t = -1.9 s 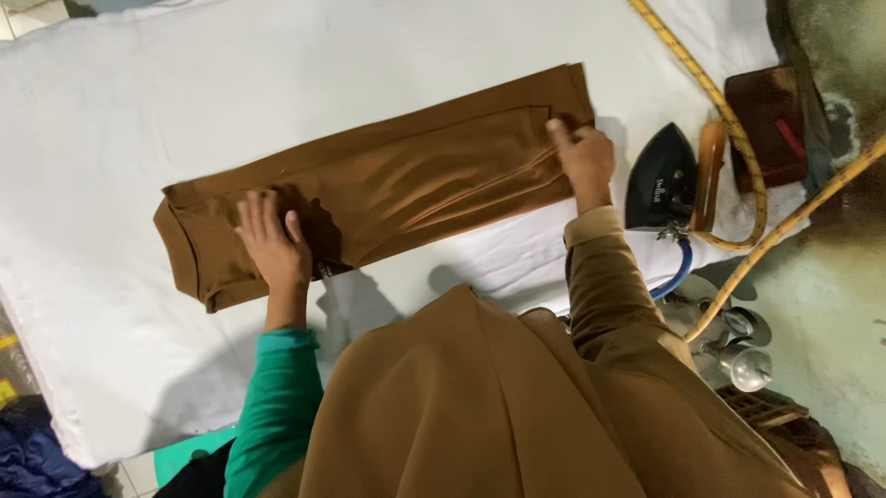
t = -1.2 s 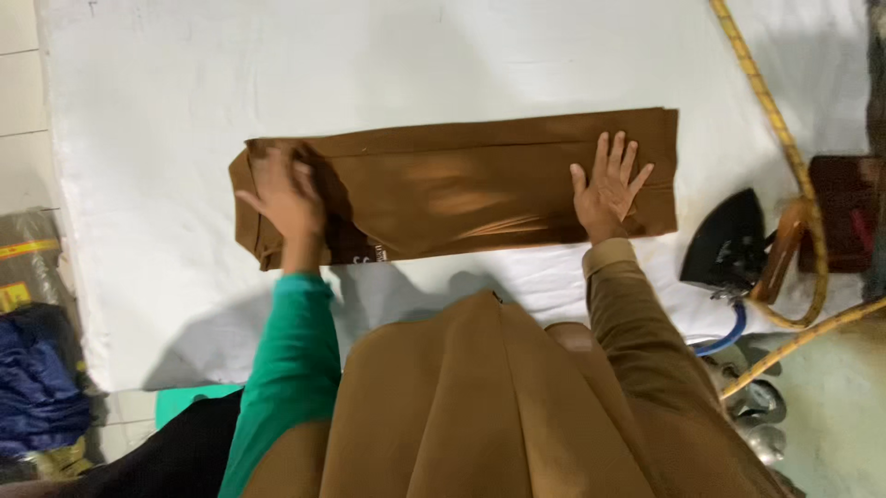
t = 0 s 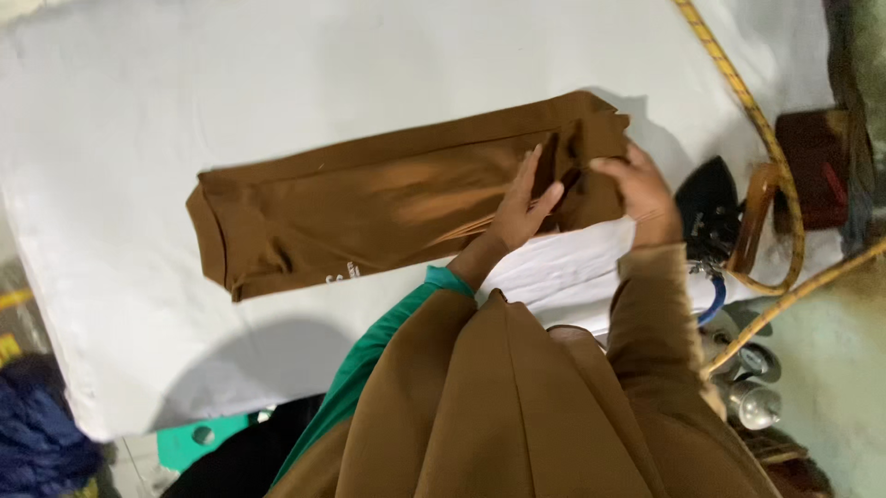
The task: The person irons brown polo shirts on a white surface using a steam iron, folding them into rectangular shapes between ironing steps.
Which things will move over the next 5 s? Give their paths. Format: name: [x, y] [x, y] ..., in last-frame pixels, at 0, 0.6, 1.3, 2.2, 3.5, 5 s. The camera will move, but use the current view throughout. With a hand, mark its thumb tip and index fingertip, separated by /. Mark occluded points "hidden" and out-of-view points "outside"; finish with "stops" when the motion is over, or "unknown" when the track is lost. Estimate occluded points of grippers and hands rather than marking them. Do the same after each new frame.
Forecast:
brown polo shirt: [408, 201] [365, 205] [359, 204] [364, 201] [268, 229] [295, 217]
black steam iron with wooden handle: [717, 214] [717, 214] [717, 214] [717, 214] [717, 214] [563, 215]
left hand: [559, 190]/[539, 145] [464, 179]/[451, 168] [481, 198]/[460, 157] [516, 248]/[485, 187] [230, 285]/[216, 286] [237, 287]/[235, 286]
right hand: [567, 154]/[617, 136] [485, 158]/[487, 122] [479, 175]/[464, 131] [518, 208]/[533, 206] [278, 183]/[274, 161] [571, 236]/[578, 180]

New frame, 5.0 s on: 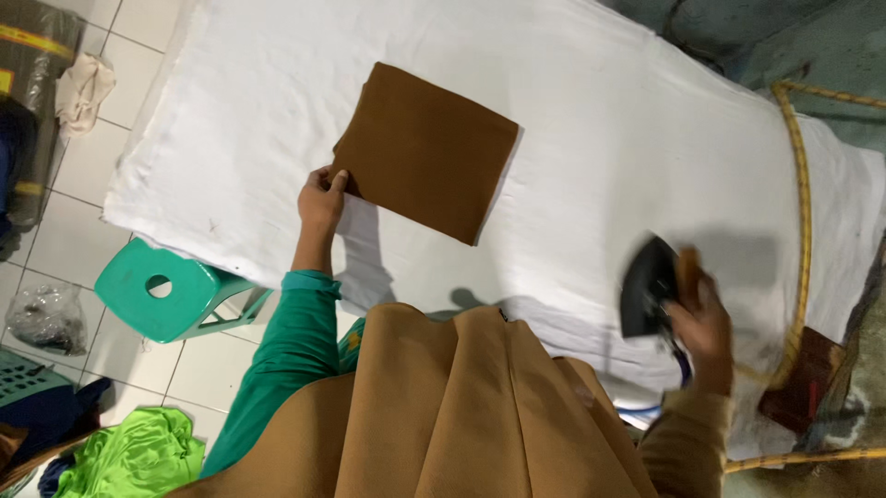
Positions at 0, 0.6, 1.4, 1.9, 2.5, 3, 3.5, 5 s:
brown polo shirt: [426, 152] [424, 194] [427, 151] [427, 150] [444, 143] [593, 201] [559, 204] [557, 209]
black steam iron with wooden handle: [655, 288] [383, 132] [681, 258] [691, 257] stops
left hand: [342, 172]/[333, 171] [348, 180]/[341, 174] [353, 174]/[331, 175] [355, 169]/[343, 173] [390, 168]/[378, 118] [570, 119]/[592, 110] [557, 193]/[567, 168] [469, 214]/[461, 211]
right hand: [667, 304]/[692, 268] [392, 118]/[391, 103] [703, 247]/[763, 253] [499, 102]/[508, 79] [492, 118]/[502, 82] [513, 245]/[532, 226] [570, 215]/[597, 197] [565, 298]/[562, 286]

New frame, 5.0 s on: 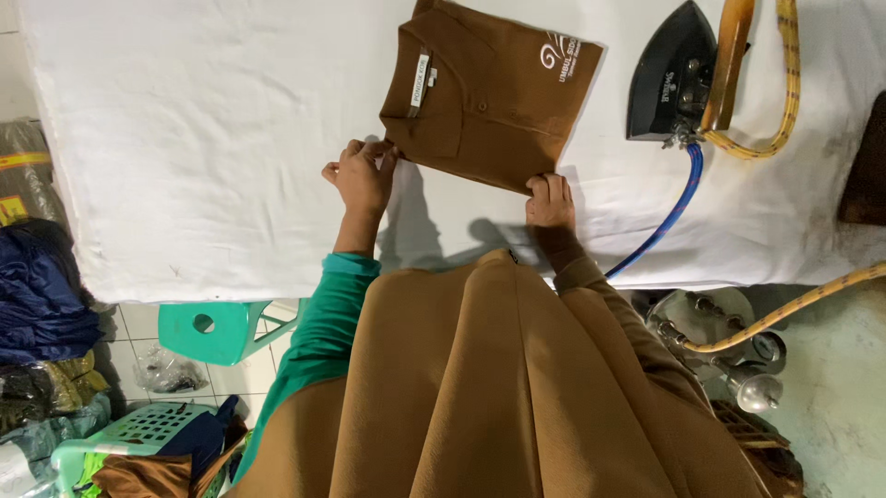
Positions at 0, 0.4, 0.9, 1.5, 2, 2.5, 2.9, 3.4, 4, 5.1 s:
brown polo shirt: [491, 100] [483, 99] [480, 93] [456, 119] [478, 93] [484, 95] [484, 95] [484, 95] [481, 102] [471, 106]
black steam iron with wooden handle: [681, 79] [681, 79] [659, 63] [426, 13] [521, 147] [450, 151] [461, 162] [673, 141] [769, 155] [735, 172]
left hand: [397, 153]/[389, 153] [395, 156]/[387, 162] [391, 157]/[385, 165] [381, 146]/[374, 132] [403, 139]/[392, 125] [312, 162]/[300, 142] [375, 143]/[375, 108] [410, 160]/[381, 121] [397, 149]/[382, 140] [407, 140]/[387, 136]
right hand: [542, 195]/[531, 185] [684, 102]/[747, 76] [680, 71]/[691, 46] outside [551, 165]/[548, 140] [468, 163]/[461, 148] [483, 178]/[476, 152] [687, 147]/[710, 123] [853, 131]/[840, 136] [456, 38]/outside

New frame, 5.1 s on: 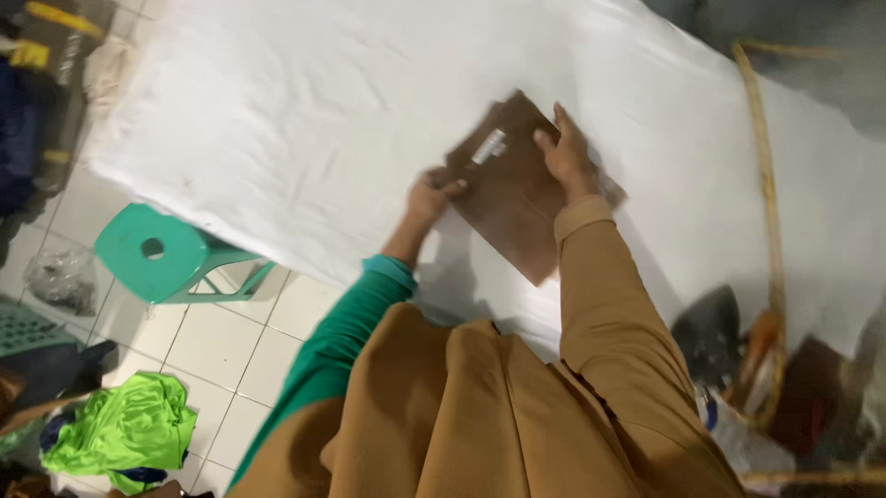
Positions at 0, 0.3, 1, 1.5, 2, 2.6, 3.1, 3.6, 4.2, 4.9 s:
brown polo shirt: [523, 187] [511, 191] [159, 112] [156, 105] hidden hidden [161, 107] stops
brown polo shirt: hidden hidden hidden hidden outside outside outside [477, 252] [442, 257] [450, 270]
left hand: [466, 182]/[449, 172] [448, 199]/[441, 183] [47, 20]/outside [233, 149]/[204, 108] [387, 268]/[369, 216] [410, 268]/[400, 218] outside [386, 198]/[395, 197] [347, 213]/[347, 209] [326, 219]/[322, 215]
right hand: [539, 132]/[557, 106] [491, 142]/[510, 124] [203, 105]/[219, 86] [344, 182]/[342, 154] [505, 381]/[501, 361] outside outside [617, 183]/[656, 179] [511, 226]/[520, 225] [509, 263]/[507, 265]

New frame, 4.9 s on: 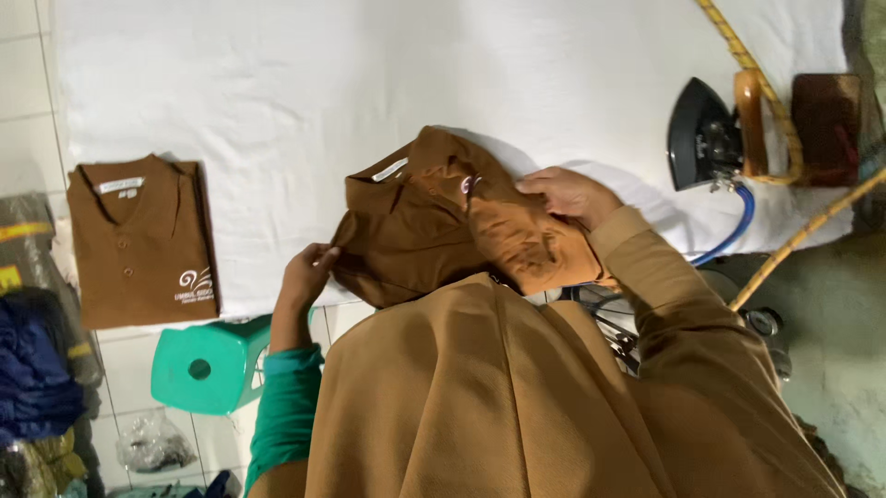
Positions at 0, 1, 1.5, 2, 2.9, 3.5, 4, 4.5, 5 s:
brown polo shirt: [464, 221] hidden hidden [508, 16] [440, 108] [448, 123] [450, 124] [437, 98] [404, 82]

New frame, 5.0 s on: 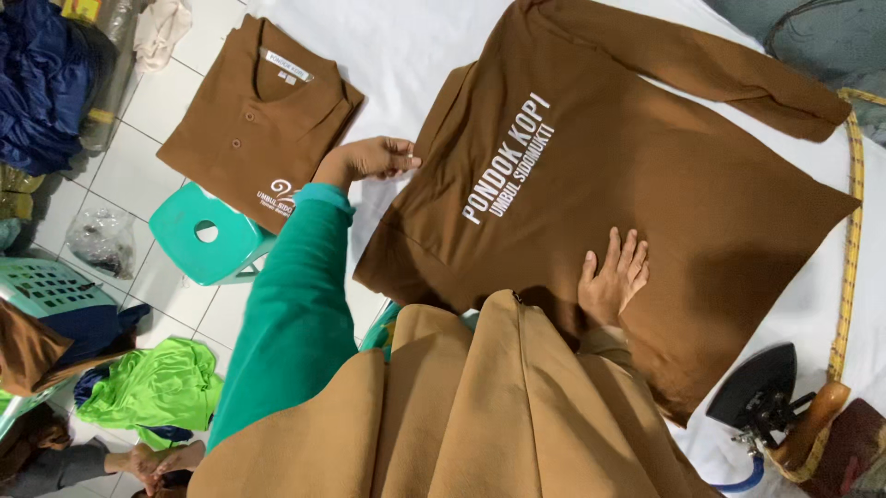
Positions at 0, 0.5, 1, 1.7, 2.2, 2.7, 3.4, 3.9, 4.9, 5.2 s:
brown polo shirt: [609, 208] [609, 197] [612, 196] [613, 198] [590, 211] [589, 194] [612, 200] [647, 186] [604, 220] [617, 215]
left hand: [421, 164]/[411, 167] [433, 66]/[434, 86] [420, 85]/[416, 77] [426, 127]/[416, 89] [492, 16]/[481, 6] outside outside [611, 110]/[609, 65] [479, 270]/[470, 221] [477, 270]/[469, 221]
right hand: [589, 255]/[614, 229] [593, 250]/[618, 228] [593, 250]/[616, 229] [591, 250]/[615, 227] [748, 160]/[733, 169] unknown

